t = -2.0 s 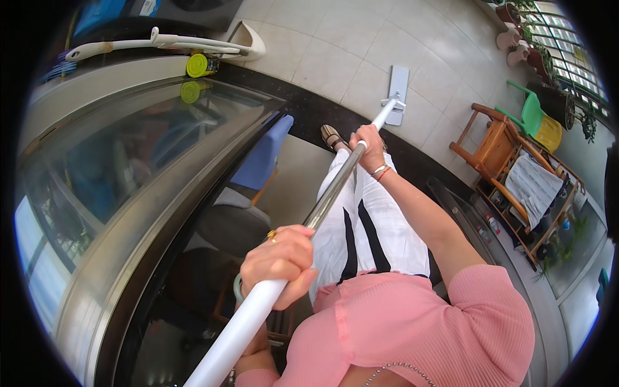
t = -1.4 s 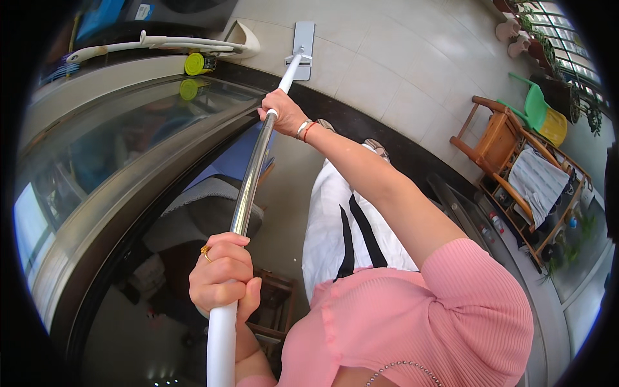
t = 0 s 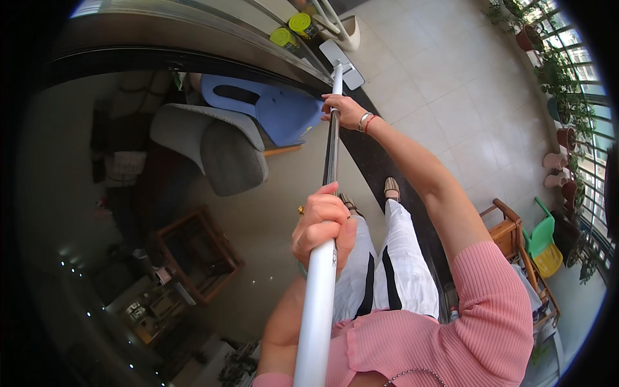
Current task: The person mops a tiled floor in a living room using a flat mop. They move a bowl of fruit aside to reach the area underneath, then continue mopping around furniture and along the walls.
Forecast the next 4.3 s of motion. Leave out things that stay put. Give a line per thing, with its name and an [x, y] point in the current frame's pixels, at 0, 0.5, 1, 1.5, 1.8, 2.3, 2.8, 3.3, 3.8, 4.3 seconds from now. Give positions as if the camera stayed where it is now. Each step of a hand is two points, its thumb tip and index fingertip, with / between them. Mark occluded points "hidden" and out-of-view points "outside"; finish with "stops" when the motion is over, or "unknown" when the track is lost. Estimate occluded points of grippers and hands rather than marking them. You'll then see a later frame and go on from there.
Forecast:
flat mop with white and steel handle: [333, 140] [335, 124] [334, 120] [340, 119] [350, 164] [305, 238] [253, 296] [260, 283] [257, 248] [268, 304]
left hand: [358, 217]/[342, 229] [357, 174]/[347, 189] [352, 168]/[344, 186] [349, 159]/[342, 186] [342, 315]/[335, 275] [263, 324]/[264, 327] [220, 348]/[222, 352] [225, 337]/[228, 340] [234, 312]/[236, 316] [227, 358]/[231, 362]
right hand: [324, 118]/[327, 112] [319, 108]/[331, 105] [321, 107]/[331, 102] [326, 112]/[329, 109] [342, 150]/[343, 149] [322, 210]/[324, 208] [271, 282]/[270, 278] [282, 265]/[281, 263] [276, 221]/[277, 220] [286, 292]/[288, 289]

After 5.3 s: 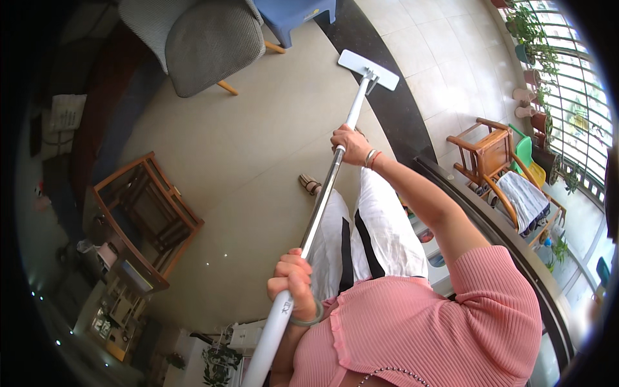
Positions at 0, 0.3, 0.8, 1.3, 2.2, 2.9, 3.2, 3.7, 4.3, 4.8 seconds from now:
flat mop with white and steel handle: [335, 166] [262, 240] [261, 240] [373, 145] [289, 262] [324, 242] [370, 223] [390, 236] [347, 270] [378, 278]
left hand: [296, 274]/[295, 283] [218, 342]/[220, 348] [210, 352]/[221, 358] [322, 241]/[326, 255] [235, 349]/[236, 353] [270, 332]/[276, 337] [327, 318]/[328, 322] [363, 334]/[357, 338] [336, 376]/[328, 380] [380, 345]/[369, 342]
right hand: [338, 150]/[338, 149] [267, 224]/[268, 222] [266, 228]/[270, 225] [363, 136]/[365, 137] [283, 241]/[285, 239] [320, 223]/[319, 221] [358, 201]/[359, 202] [371, 210]/[371, 211] [322, 248]/[321, 248] [357, 266]/[361, 255]

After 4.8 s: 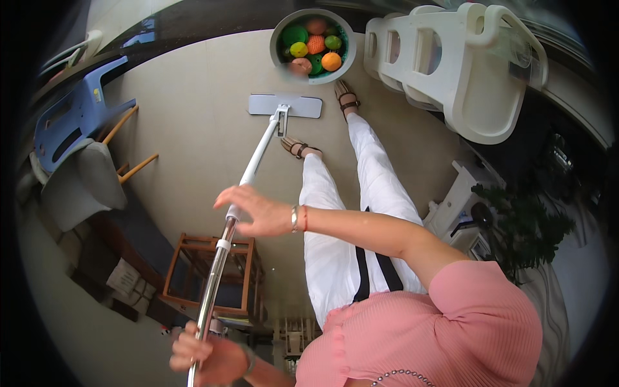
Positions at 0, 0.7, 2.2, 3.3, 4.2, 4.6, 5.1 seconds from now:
flat mop with white and steel handle: [228, 230] [300, 179] [262, 208] [303, 193] [306, 212] [340, 205] [329, 139]
metal fruit bowl stacked on a green-lined bin: [312, 46] [313, 50] [253, 56] stops
left hand: [187, 368]/[201, 360] [301, 136]/[312, 132] [284, 273]/[279, 266] [305, 370]/[300, 320] outside/[305, 346] outside/[353, 346] [362, 324]/[349, 269]
right hand: [238, 220]/[227, 203] [338, 76]/[346, 65] [273, 198]/[254, 181] [292, 158]/[300, 152] [286, 168]/[294, 165] [308, 155]/[319, 152] [306, 108]/[314, 99]

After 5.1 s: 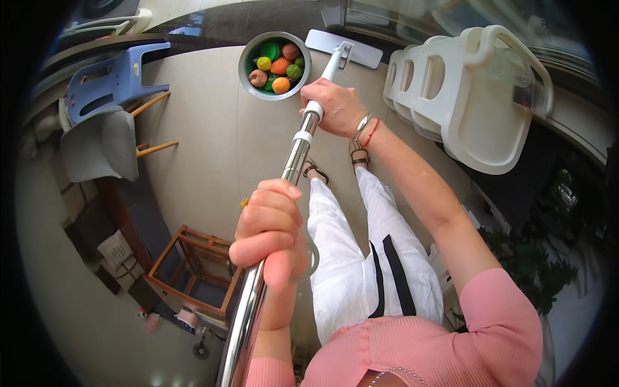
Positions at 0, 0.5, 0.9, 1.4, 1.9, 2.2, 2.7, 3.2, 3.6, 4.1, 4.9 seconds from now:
flat mop with white and steel handle: [308, 128] [303, 163] [294, 204] [265, 274] [270, 283] [287, 245] [251, 282] [240, 263] [249, 233] [254, 205] [254, 205]
metal fruit bowl stacked on a green-lined bin: [276, 66] [276, 66] [276, 66] [276, 66] [276, 66] [276, 66] [276, 66] [276, 66] [276, 66] [279, 67] [334, 64]
left hand: [278, 290]/[286, 235] [260, 268]/[272, 270] [259, 287]/[258, 298] [233, 333]/[234, 340] [238, 340]/[241, 345] [249, 307]/[248, 313] [219, 338]/[220, 342] [233, 327]/[226, 319] [219, 218]/[240, 199] [280, 86]/[281, 84] [296, 90]/[300, 82]
right hand: [306, 110]/[313, 103] [308, 142]/[308, 139] [291, 181]/[294, 181] [262, 257]/[265, 257] [271, 272]/[269, 270] [280, 225]/[284, 224] [244, 264]/[247, 264] [259, 231]/[242, 224] [310, 87]/[321, 86] [316, 72]/[321, 71] [373, 97]/[373, 99]

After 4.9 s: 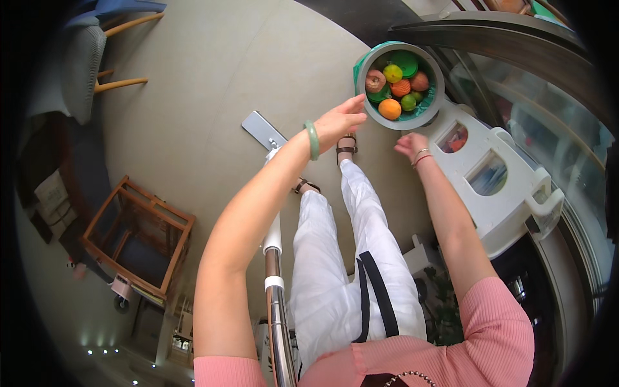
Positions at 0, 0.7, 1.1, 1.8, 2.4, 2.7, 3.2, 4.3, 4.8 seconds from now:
flat mop with white and steel handle: [272, 253] [207, 306] [161, 336] [112, 152] [185, 294] [204, 329] [174, 276] [200, 318] [158, 282]
left hand: [365, 115]/[362, 97] [176, 336]/[184, 340] outside [115, 362]/[136, 358] [193, 377]/[202, 379] outside [185, 368]/[200, 369] [210, 385]/[220, 384] [174, 359]/[187, 357]
right hand: [403, 132]/[400, 132] [213, 287]/[216, 282] [194, 279]/[200, 278] [243, 65]/[253, 61] [228, 226]/[226, 225] [227, 292]/[227, 288] [224, 211]/[220, 210] [219, 287]/[220, 283] [198, 216]/[199, 217]

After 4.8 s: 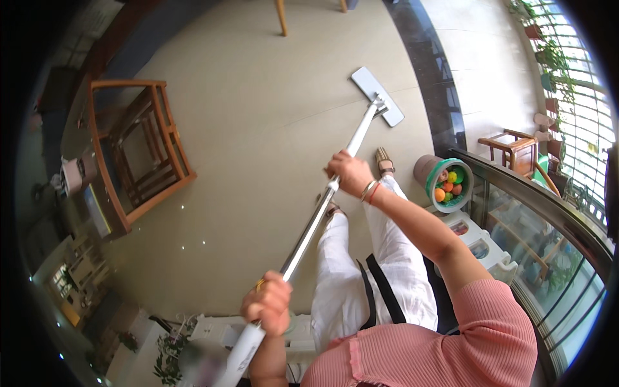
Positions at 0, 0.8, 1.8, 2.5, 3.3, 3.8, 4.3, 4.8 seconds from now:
flat mop with white and steel handle: [328, 195] [436, 33] [313, 122] [299, 25] [285, 230] [219, 68] [213, 36] [249, 188]
left hand: [267, 313]/[271, 314] [457, 45]/[445, 48] [312, 251]/[293, 272] [297, 59]/[294, 72] [272, 350]/[277, 358] [199, 123]/[190, 144] [200, 65]/[194, 76] [239, 306]/[254, 310]
right hand: [332, 174]/[333, 175] [422, 33]/[429, 37] [306, 108]/[315, 110] [291, 27]/[297, 27] [288, 202]/[291, 201] [225, 67]/[231, 66] [220, 37]/[222, 36] [260, 174]/[262, 172]

